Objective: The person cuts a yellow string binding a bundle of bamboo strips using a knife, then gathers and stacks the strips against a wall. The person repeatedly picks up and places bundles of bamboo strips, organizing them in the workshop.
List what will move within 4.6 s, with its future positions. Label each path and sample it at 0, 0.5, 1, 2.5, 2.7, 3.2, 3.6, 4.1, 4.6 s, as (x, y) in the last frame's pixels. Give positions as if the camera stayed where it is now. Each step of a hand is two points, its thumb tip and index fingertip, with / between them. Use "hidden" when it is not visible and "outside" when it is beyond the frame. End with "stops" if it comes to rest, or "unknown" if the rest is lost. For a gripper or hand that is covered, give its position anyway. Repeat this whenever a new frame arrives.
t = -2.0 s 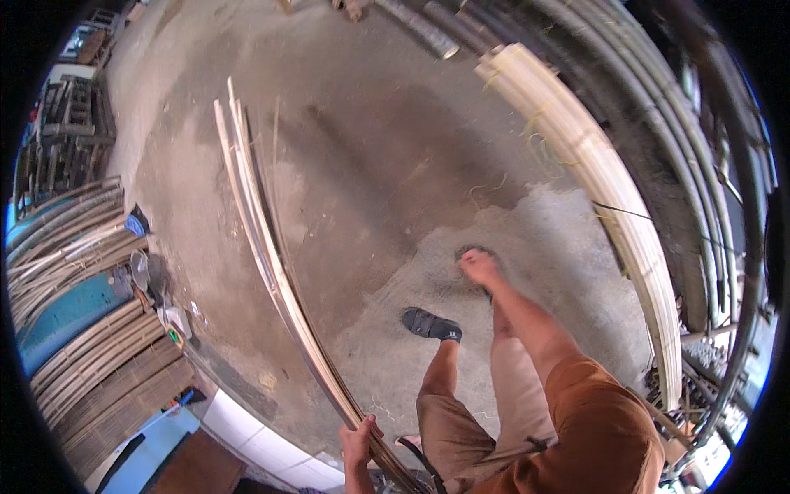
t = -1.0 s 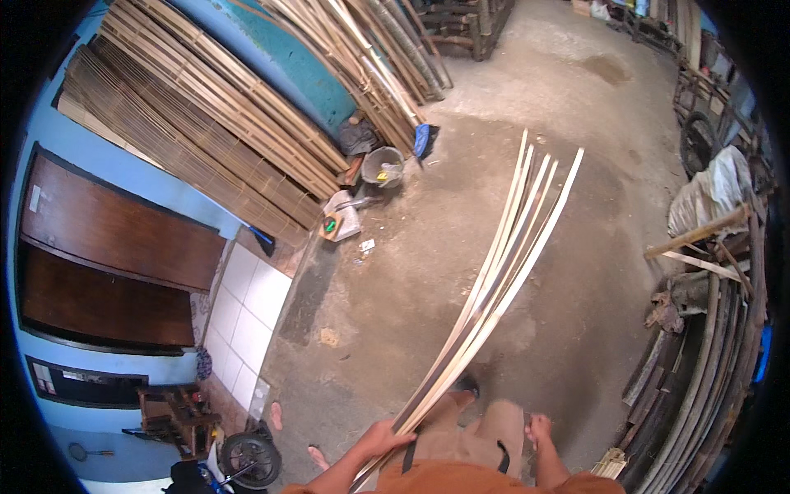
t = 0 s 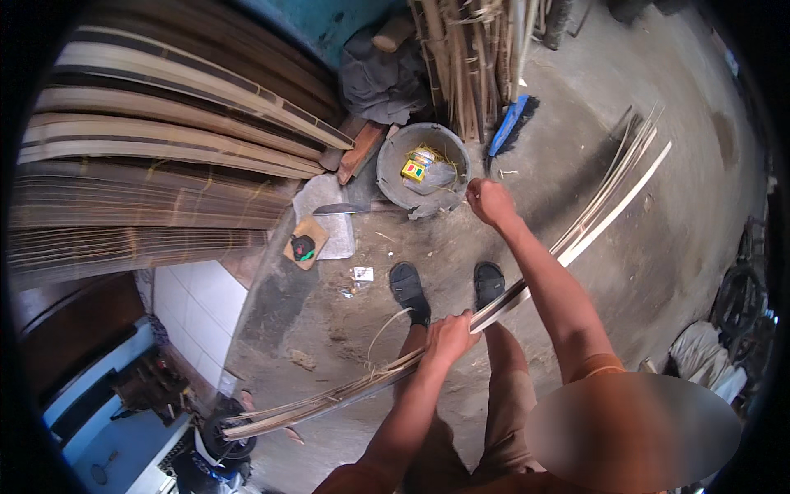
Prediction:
bundle of long thin bamboo strips: (512, 296) (498, 296) (502, 291) (492, 310) (498, 302) (522, 282) (528, 260) (513, 237) (547, 218)
piece of yellow string: hidden hidden hidden hidden hidden hidden (424, 152) (432, 157) (446, 193)
left hand: (479, 334)/(467, 322) (465, 315)/(456, 306) (463, 311)/(454, 303) (439, 318)/(442, 329) (460, 330)/(455, 323) (484, 335)/(466, 313) (492, 315)/(475, 297) (489, 274)/(474, 243) (432, 186)/(437, 175)
right hand: (472, 194)/(474, 189) (430, 191)/(431, 195) (434, 141)/(429, 145) (482, 354)/(481, 356) (505, 329)/(500, 335) (480, 153)/(476, 157) (434, 151)/(437, 152) (442, 155)/(445, 157) (451, 207)/(450, 213)

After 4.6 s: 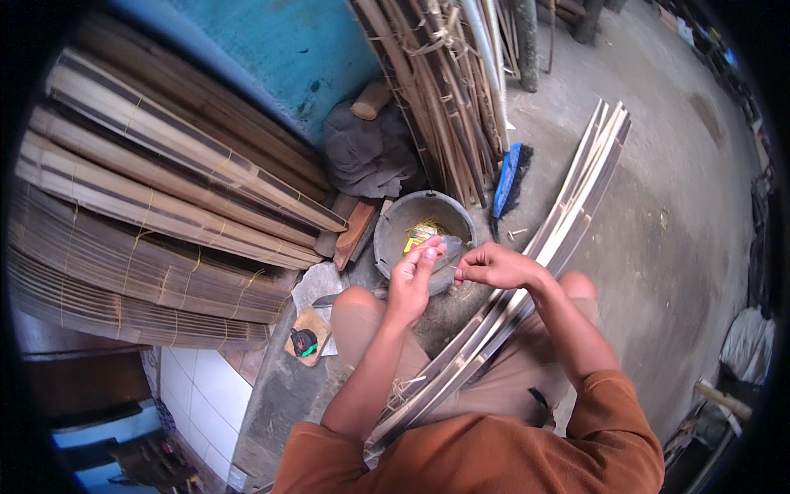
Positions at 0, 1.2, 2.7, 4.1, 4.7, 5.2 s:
piece of yellow string: (449, 257) (509, 270) (509, 308) (487, 296) (507, 304) (481, 317)
left hand: (431, 251)/(436, 240) (511, 289)/(512, 282) (505, 312)/(504, 312) (484, 300)/(481, 286) (506, 318)/(506, 303) (456, 296)/(455, 294)
right hand: (458, 272)/(458, 281) (523, 275)/(515, 268) (521, 316)/(518, 304) (496, 302)/(492, 291) (510, 304)/(504, 301) (497, 326)/(492, 320)

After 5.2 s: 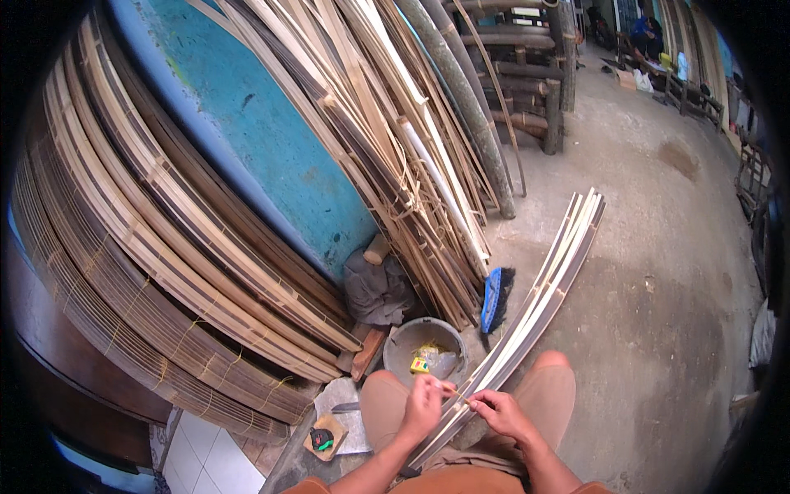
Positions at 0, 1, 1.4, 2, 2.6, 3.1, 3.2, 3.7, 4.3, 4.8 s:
piece of yellow string: (459, 398) (452, 406) (451, 423) (467, 402) (480, 414) (470, 401) (466, 404) (470, 396) (477, 394) (479, 401)
left hand: (437, 382)/(437, 382) (423, 373)/(423, 375) (440, 383)/(437, 382) (461, 390)/(458, 384) (465, 414)/(472, 419) (455, 376)/(455, 376) (463, 382)/(464, 387) (473, 386)/(478, 393) (463, 371)/(466, 370) (453, 370)/(447, 349)
right hand: (474, 403)/(471, 401) (482, 402)/(479, 405) (461, 408)/(459, 403) (477, 401)/(476, 402) (516, 372)/(517, 384) (491, 399)/(484, 405) (480, 402)/(472, 404) (480, 373)/(473, 372) (487, 388)/(480, 387) (499, 399)/(502, 390)

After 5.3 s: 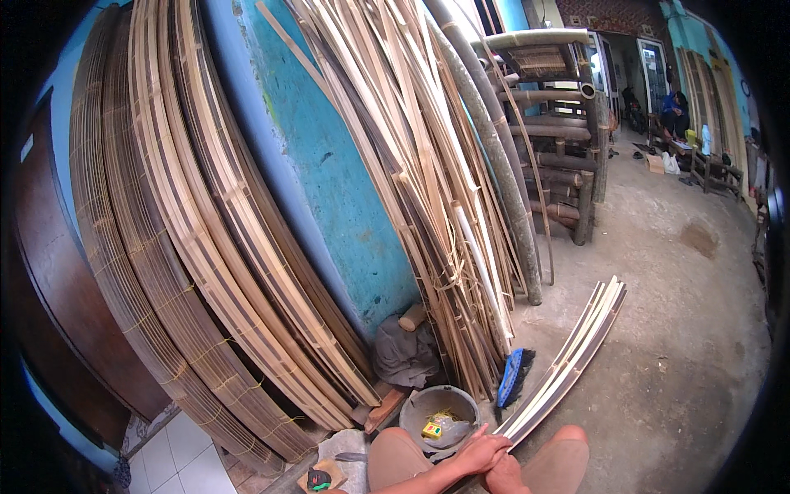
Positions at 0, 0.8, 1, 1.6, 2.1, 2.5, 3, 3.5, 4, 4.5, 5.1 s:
left hand: (504, 449)/(508, 444) (488, 463)/(491, 455) (485, 459)/(486, 456) (474, 433)/(477, 440) (473, 444)/(471, 453) (484, 443)/(483, 452) (483, 441)/(479, 448) (488, 456)/(480, 459) (489, 478)/(491, 468) stops
right hand: (485, 457)/(487, 454) (496, 456)/(496, 456) (493, 454)/(492, 455) (501, 445)/(494, 450) (491, 466)/(496, 468) (496, 467)/(505, 465) (494, 455)/(490, 468) (482, 469)/(487, 473) (503, 463)/(495, 476) (506, 455)/(506, 462) (494, 479)/(495, 477)

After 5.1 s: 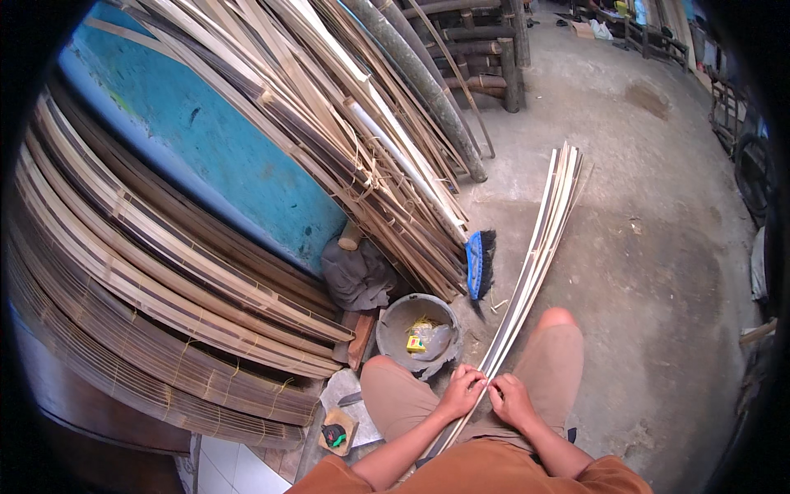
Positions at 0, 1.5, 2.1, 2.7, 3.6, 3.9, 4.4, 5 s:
bundle of long thin bamboo strips: (525, 296) (528, 286) (519, 296) (555, 191) hidden hidden hidden outside
piece of yellow string: (486, 382) (484, 378) (472, 387) (489, 372) (611, 68) (569, 1) outside (437, 45)
left hand: (484, 382)/(483, 377) (486, 385)/(485, 380) (486, 401)/(468, 385) (389, 476)/(382, 424) (518, 210)/(452, 213) (529, 203)/(482, 219) (427, 94)/(416, 117) (433, 92)/(416, 134)
right hand: (492, 387)/(493, 385) (490, 376)/(491, 380) (511, 338)/(527, 319) (545, 251)/(513, 258) unknown

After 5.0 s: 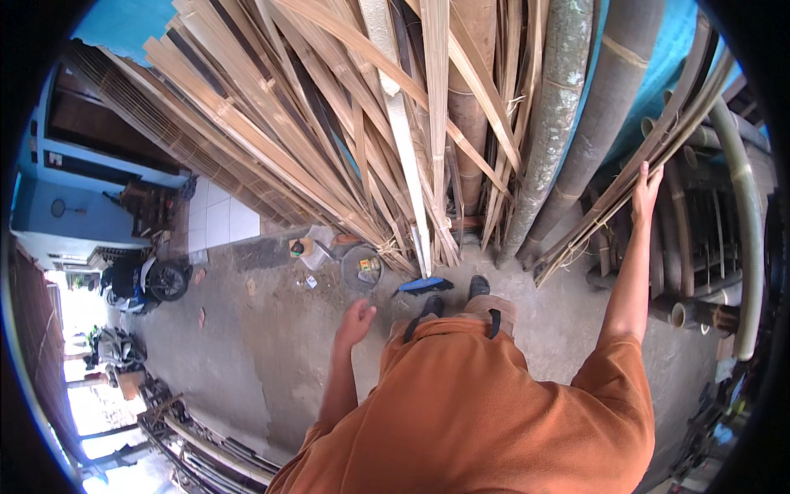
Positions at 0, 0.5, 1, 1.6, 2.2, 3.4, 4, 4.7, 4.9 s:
bundle of long thin bamboo strips: (654, 154) (542, 222) stops
piece of yellow string: (595, 220) (580, 235) stops
bundle of wide bamboo slats: (302, 136) (302, 136) (249, 203) (228, 312) (235, 329) (198, 279) (206, 241) (208, 236) (225, 225)
left hand: (371, 310)/(361, 301) (365, 190)/(303, 191) (321, 249)/(301, 234) (201, 292)/(209, 271) (176, 305)/(205, 324) (172, 306)/(170, 265) (202, 267)/(188, 236) (173, 267)/(170, 228) (73, 318)/(59, 258)
right hand: (645, 163)/(659, 158) (647, 183)/(646, 177) (415, 253)/(424, 241) (279, 334)/(275, 284) (275, 358)/(255, 329) (249, 311)/(249, 254) (254, 279)/(270, 226) (254, 274)/(263, 223) (256, 276)/(263, 223)

